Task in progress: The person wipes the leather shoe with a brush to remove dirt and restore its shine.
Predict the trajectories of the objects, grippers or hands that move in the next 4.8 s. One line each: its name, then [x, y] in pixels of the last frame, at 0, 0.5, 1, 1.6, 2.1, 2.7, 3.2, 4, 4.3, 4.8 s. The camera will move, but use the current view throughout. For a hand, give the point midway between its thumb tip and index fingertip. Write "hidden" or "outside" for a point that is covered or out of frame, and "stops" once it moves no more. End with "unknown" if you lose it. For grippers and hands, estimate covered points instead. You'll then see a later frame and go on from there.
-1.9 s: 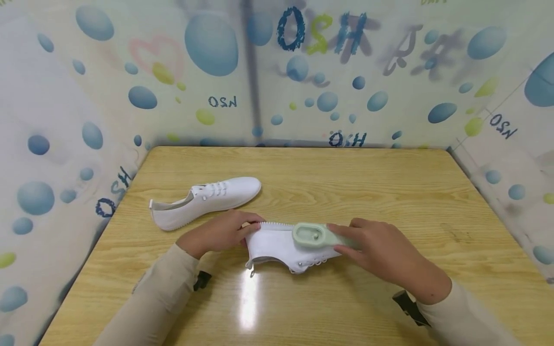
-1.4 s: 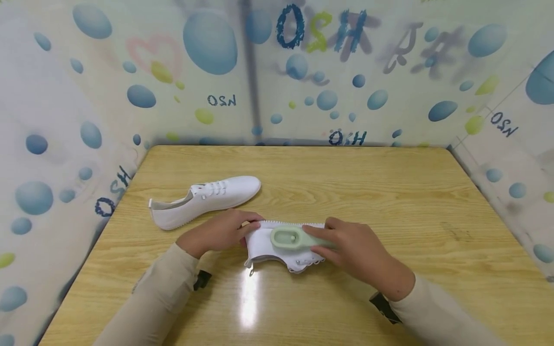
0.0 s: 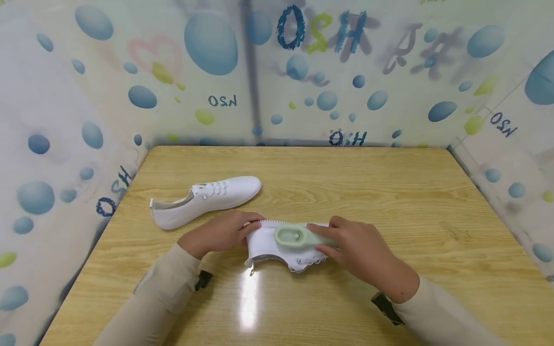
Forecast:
pale green shoe brush: [307, 236] [307, 237] [340, 238] [318, 236] [293, 240] [339, 239] [321, 239] [308, 242] [331, 240] [335, 240]
right hand: [307, 240] [309, 240] [342, 242] [319, 240] [295, 243] [340, 243] [322, 243] [309, 246] [334, 245] [337, 244]

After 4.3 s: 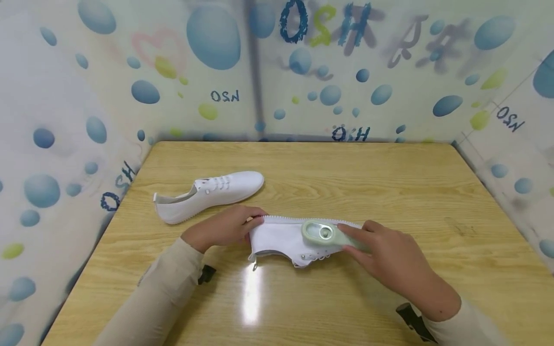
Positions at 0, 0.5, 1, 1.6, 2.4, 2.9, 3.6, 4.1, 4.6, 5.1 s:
white leather shoe: [305, 239] [305, 239] [305, 239] [304, 232] [315, 218] [313, 211] [307, 208] stops
pale green shoe brush: [334, 235] [338, 236] [302, 237] [327, 222] [390, 201] [387, 208] [381, 204] [371, 210] [352, 218] [353, 220]
left hand: [262, 223] [262, 222] [262, 222] [265, 215] [267, 210] [268, 201] [263, 194] [172, 193] [212, 200] [262, 215]
right hand: [336, 240] [339, 239] [303, 241] [330, 226] [391, 210] [389, 217] [383, 211] [373, 219] [353, 224] [356, 227]

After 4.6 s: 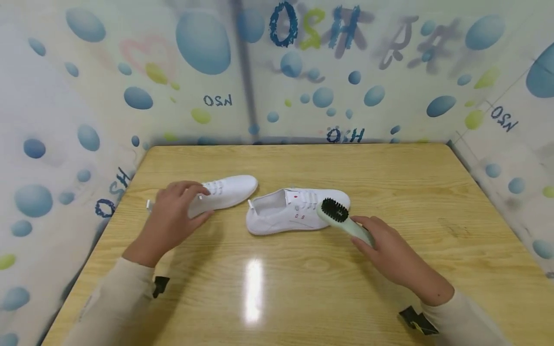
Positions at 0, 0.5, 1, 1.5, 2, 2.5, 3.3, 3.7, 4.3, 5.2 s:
white leather shoe: [298, 211] [298, 211] [305, 208] [316, 179] [316, 174] stops
white leather shoe: [204, 199] [204, 199] [204, 199] [204, 199] [204, 199] [204, 199] [207, 207] [226, 226] [274, 232] [291, 228]
pale green shoe brush: [344, 221] [345, 223] [348, 224] [350, 225] [355, 227] [350, 227] [350, 227] [348, 229] [348, 226] [337, 221]
left hand: [204, 206] [254, 219] [264, 221] [282, 191] [267, 173] [177, 204] [186, 222] [193, 248] [240, 249] [249, 232]
right hand: [345, 227] [348, 230] [350, 231] [353, 231] [358, 232] [353, 235] [353, 236] [352, 239] [353, 235] [342, 227]

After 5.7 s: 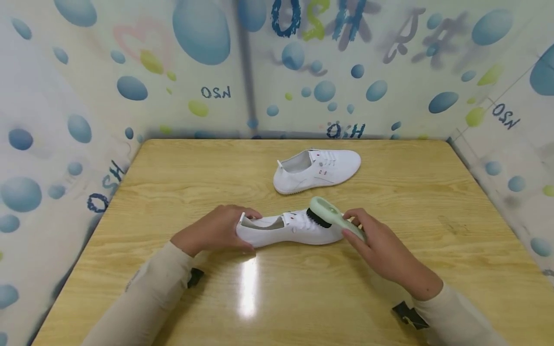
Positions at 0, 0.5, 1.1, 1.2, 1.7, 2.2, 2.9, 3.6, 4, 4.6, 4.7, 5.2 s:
white leather shoe: [292, 228] [297, 232] [300, 243] [300, 241] [302, 234] stops
pale green shoe brush: [334, 216] [334, 220] [329, 225] [327, 227] [313, 237] [278, 241] [292, 241] [299, 240] [285, 242] [303, 240] [311, 241] [297, 241]
left hand: [253, 236] [259, 222] [256, 218] [256, 214] [259, 237] stops
right hand: [338, 224] [338, 228] [335, 234] [332, 236] [314, 244] [283, 248] [296, 250] [302, 250] [288, 251] [307, 250] [315, 251] [301, 252]

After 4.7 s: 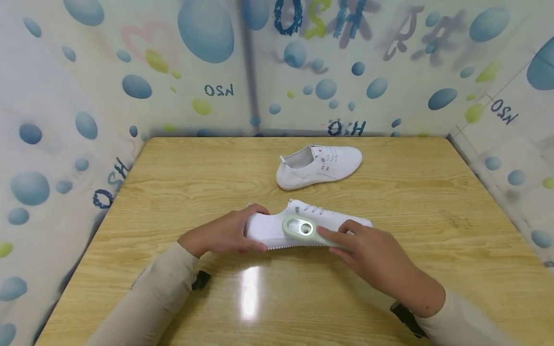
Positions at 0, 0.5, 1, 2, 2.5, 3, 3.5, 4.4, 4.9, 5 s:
pale green shoe brush: [315, 233] [301, 233] [311, 233] [296, 234] [297, 234] [300, 233] [307, 233] [323, 233] [303, 233] [304, 233]
right hand: [319, 243] [305, 244] [315, 243] [301, 242] [298, 242] [302, 241] [309, 241] [324, 240] [305, 239] [305, 239]

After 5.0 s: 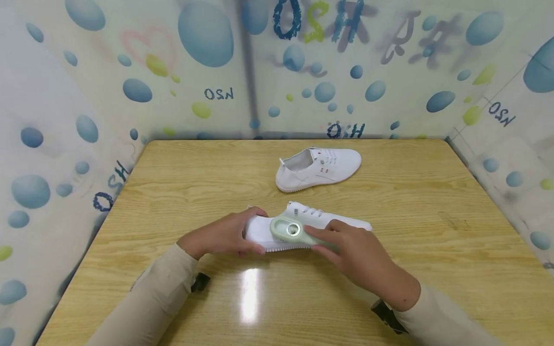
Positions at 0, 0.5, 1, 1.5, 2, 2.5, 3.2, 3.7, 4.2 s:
pale green shoe brush: [303, 235] [320, 234] [304, 236] [315, 237] [311, 236] [309, 235] [314, 236] [329, 234] [321, 234]
right hand: [304, 240] [322, 241] [306, 242] [318, 243] [313, 244] [311, 242] [316, 242] [331, 240] [325, 240]

